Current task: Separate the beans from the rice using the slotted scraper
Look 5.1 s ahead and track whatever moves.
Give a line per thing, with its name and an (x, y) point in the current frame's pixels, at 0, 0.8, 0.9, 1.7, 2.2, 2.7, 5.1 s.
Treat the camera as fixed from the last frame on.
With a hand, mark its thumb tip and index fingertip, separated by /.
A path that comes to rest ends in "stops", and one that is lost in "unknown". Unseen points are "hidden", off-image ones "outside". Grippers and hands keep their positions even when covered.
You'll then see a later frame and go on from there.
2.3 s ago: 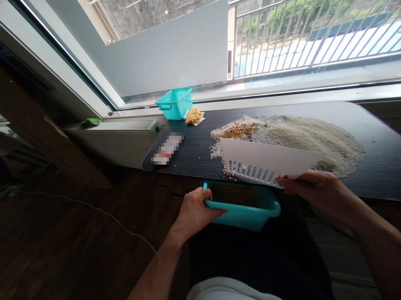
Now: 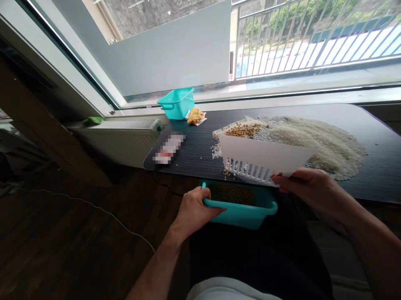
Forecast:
white slotted plastic scraper: (262, 158) (263, 167) (257, 167) (322, 144) (268, 149) (272, 155) (267, 156)
right hand: (268, 177)/(273, 184) (271, 189)/(268, 192) (262, 189)/(261, 193) (316, 167)/(318, 174) (272, 165)/(278, 175) (275, 173)/(281, 183) (275, 173)/(277, 181)

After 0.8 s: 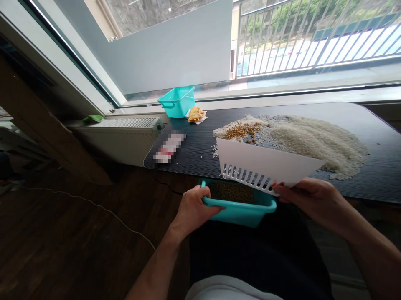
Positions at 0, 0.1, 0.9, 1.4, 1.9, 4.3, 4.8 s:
white slotted plastic scraper: (263, 166) (257, 166) (322, 143) (269, 148) (272, 154) (267, 155) (263, 158)
right hand: (271, 188)/(268, 191) (263, 188)/(261, 193) (316, 166)/(319, 173) (272, 164)/(278, 174) (276, 172)/(281, 182) (276, 172)/(278, 180) (270, 173)/(275, 182)

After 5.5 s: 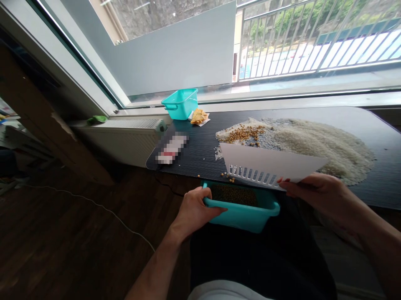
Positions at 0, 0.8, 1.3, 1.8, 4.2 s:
white slotted plastic scraper: (268, 165) (244, 165) (231, 165) (221, 172) hidden
teal plastic tub with beans: (241, 207) (238, 205) (217, 200) (211, 200) (254, 214)
left hand: (223, 209)/(206, 206) (219, 207)/(203, 205) (202, 202)/(184, 202) (196, 204)/(178, 203) (232, 214)/(212, 208)

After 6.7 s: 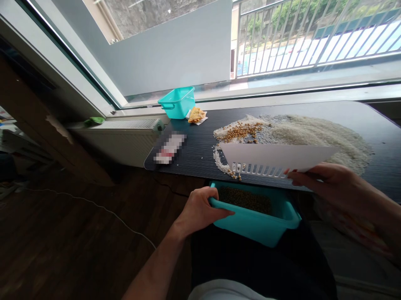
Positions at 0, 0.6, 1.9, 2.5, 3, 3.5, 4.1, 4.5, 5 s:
white slotted plastic scraper: (273, 161) (273, 162) (274, 169) (266, 163) (264, 165) (291, 153) (289, 157) (287, 160) (294, 171)
right hand: (283, 172)/(284, 177) (283, 173)/(284, 178) (287, 181)/(283, 184) (279, 174)/(281, 181) (278, 176)/(282, 186) (301, 170)/(302, 175) unknown

